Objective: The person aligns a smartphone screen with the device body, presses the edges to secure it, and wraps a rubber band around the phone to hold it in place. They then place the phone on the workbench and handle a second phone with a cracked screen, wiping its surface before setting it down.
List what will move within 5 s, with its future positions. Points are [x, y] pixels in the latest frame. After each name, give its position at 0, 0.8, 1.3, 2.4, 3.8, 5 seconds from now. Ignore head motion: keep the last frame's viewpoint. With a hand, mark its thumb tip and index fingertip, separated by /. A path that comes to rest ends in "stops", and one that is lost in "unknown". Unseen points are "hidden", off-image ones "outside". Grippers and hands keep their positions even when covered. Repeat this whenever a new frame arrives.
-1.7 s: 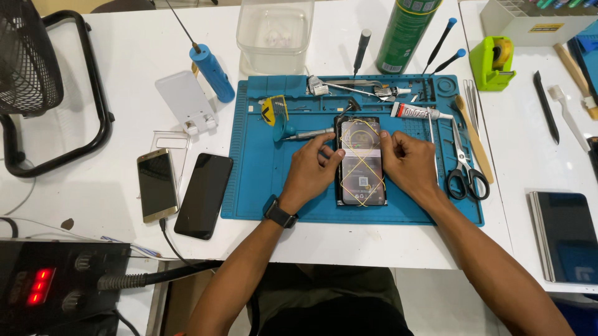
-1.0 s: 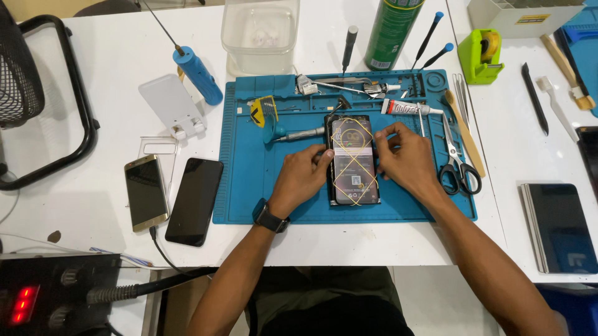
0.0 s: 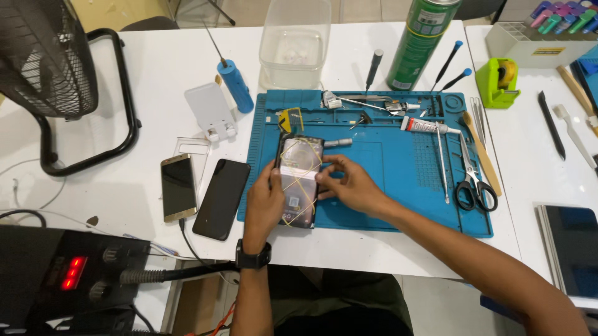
phone wrapped in yellow rubber bands: [299, 180] [268, 205] [284, 188] [278, 193] stops
flat black screen protector package: [299, 182] [268, 208] [284, 191] [279, 195] stops
black phone with open back: [221, 199] [221, 199] [221, 199] [224, 195] [389, 189] [374, 180]
left hand: [275, 170]/[278, 160] [240, 199]/[246, 188] [260, 183]/[259, 172] [229, 230]/[191, 220] [377, 209]/[355, 176] [359, 196]/[351, 174]
right hand: [319, 177]/[322, 160] [288, 199]/[290, 184] [299, 184]/[301, 172] [239, 172]/[247, 158] [393, 185]/[400, 169] [385, 193]/[383, 175]

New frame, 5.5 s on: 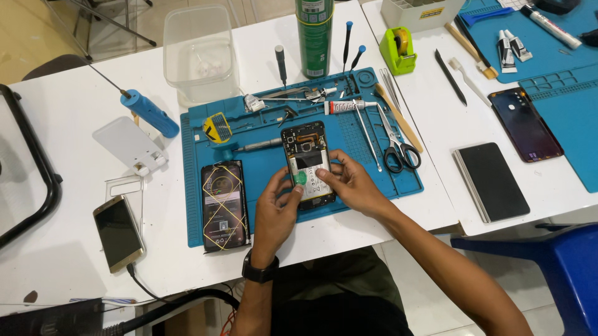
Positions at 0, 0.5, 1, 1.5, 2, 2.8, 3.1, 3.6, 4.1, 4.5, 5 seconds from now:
black phone with open back: [309, 166] [307, 169] [307, 166] [305, 156] [300, 157] [310, 173] stops
gray precision screwdriver: [260, 145] [260, 145] [260, 145] [260, 145] [260, 145] [260, 145] [260, 145] [260, 145] [270, 143] [274, 87] [288, 62]
left hand: [300, 188]/[291, 165] [291, 168]/[290, 161] [302, 167]/[300, 157] [302, 157]/[299, 145] [302, 167]/[278, 141] [309, 181]/[287, 159] [311, 181]/[287, 161] [310, 180]/[288, 163] [256, 143]/[259, 144] [278, 101]/[273, 81] [291, 69]/[288, 41]
right hand: [318, 172]/[315, 161] [315, 175]/[310, 165] [317, 171]/[312, 159] [311, 179]/[310, 142] [310, 157]/[306, 146] [323, 160]/[324, 149] [322, 162]/[326, 150] [322, 154]/[325, 146] [329, 146]/[328, 144] [328, 147]/[326, 145] [310, 82]/[302, 70]

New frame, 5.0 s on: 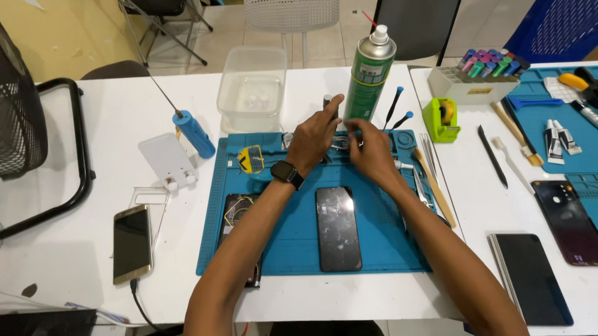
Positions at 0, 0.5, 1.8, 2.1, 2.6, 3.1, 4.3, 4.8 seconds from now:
phone wrapped in yellow rubber bands: [239, 219] [239, 219] [247, 240] [262, 236] [283, 226] [288, 218] [315, 202] [314, 203]
flat black screen protector package: [241, 239] [241, 239] [241, 239] [229, 233] [241, 235] [253, 221] [288, 194] [286, 193]
left hand: [338, 120]/[342, 96] [342, 122]/[348, 98] [238, 249]/[224, 242] [247, 245]/[238, 236] [249, 238]/[217, 226] [253, 221]/[252, 204] [306, 206]/[280, 174] [302, 207]/[278, 176]
right hand: [352, 135]/[347, 123] [350, 137]/[346, 127] [269, 244]/[267, 232] [272, 239]/[272, 230] [294, 228]/[290, 219] [301, 218]/[293, 207] [337, 203]/[341, 175] [335, 211]/[329, 191]

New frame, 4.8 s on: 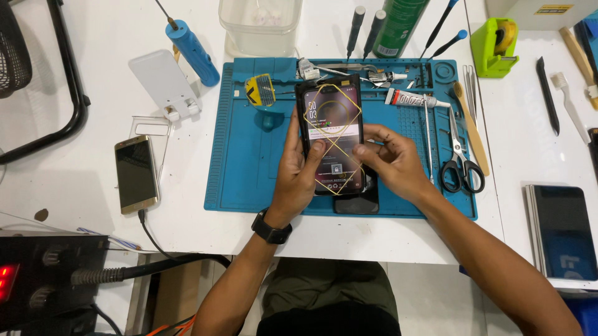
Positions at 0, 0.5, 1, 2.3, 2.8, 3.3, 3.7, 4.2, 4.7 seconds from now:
phone wrapped in yellow rubber bands: [334, 139] [340, 130] [337, 130] [337, 148] [309, 161] [303, 171] [305, 167] [311, 154] [305, 172]
flat black screen protector package: [303, 126] [362, 120] [359, 120] [305, 127] [283, 139] [283, 148] hidden hidden hidden
left hand: [321, 142]/[294, 105] [370, 181]/[324, 105] [363, 180]/[316, 108] [327, 140]/[327, 127] [302, 144]/[296, 144] [296, 156]/[283, 156] [320, 169]/[277, 128] [323, 163]/[288, 114] [328, 158]/[279, 113]
right hand: [356, 149]/[352, 127] [354, 158]/[360, 128] [355, 157]/[351, 134] [356, 151]/[349, 137] [348, 157]/[343, 144] [346, 155]/[343, 156] stops

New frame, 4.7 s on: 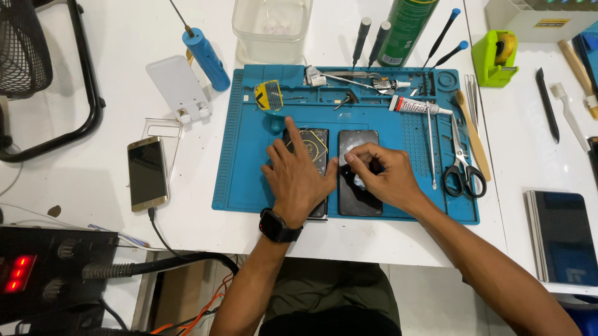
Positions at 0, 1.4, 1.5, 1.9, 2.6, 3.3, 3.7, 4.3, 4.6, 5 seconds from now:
phone wrapped in yellow rubber bands: [309, 156] [309, 156] [309, 156] [309, 156] [309, 156] [309, 156] [309, 156] [310, 177] [323, 183] [283, 126]
flat black screen protector package: hidden hidden hidden hidden hidden hidden hidden [294, 154] [303, 163] [251, 113]
yellow rubber band: hidden [421, 11] [418, 11] outside outside outside [321, 140] [346, 139] [336, 141] [296, 153]
left hand: [332, 161]/[286, 118] outside outside outside outside outside [304, 146]/[300, 146] [316, 166]/[286, 160] [328, 187]/[322, 150] [282, 123]/[265, 104]
right hand: [350, 156]/[347, 160] outside/[439, 1] outside/[437, 4] outside outside outside [337, 128]/[331, 133] [329, 163]/[341, 137] [330, 164]/[335, 119] [303, 213]/[304, 186]

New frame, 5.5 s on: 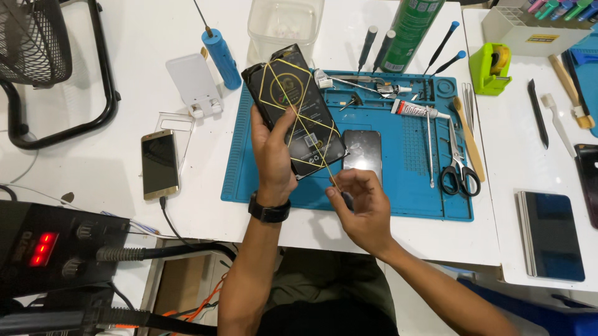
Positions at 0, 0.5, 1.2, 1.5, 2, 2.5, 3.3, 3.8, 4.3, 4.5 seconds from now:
phone wrapped in yellow rubber bands: [299, 114] [299, 121] [304, 152] [295, 169] [284, 163] [250, 156] [246, 163] stops
flat black screen protector package: [262, 101] [262, 103] [277, 132] [278, 149] [284, 165] [250, 158] [246, 165] stops
small teal plastic holder: [285, 120] [285, 120] [285, 120] [285, 120] [285, 120] [285, 120] [316, 106] hidden hidden hidden
yellow rubber band: [318, 151] [317, 157] [304, 149] [295, 167] [282, 153] [250, 146] [248, 158] stops
left hand: [292, 107]/[275, 91] [289, 116]/[279, 100] [300, 140]/[293, 119] [299, 147]/[287, 139] [318, 174]/[258, 139] [269, 171]/[222, 132] [308, 103]/[312, 93] [336, 103]/[341, 102] [339, 103]/[337, 93] [333, 92]/[331, 88]
right hand: [328, 190]/[341, 175] [339, 204]/[348, 204] [326, 165]/[320, 151] [324, 177]/[321, 175] [366, 126]/[364, 128] [376, 124]/[373, 126] [360, 132]/[358, 132] [371, 127]/[369, 127] stops

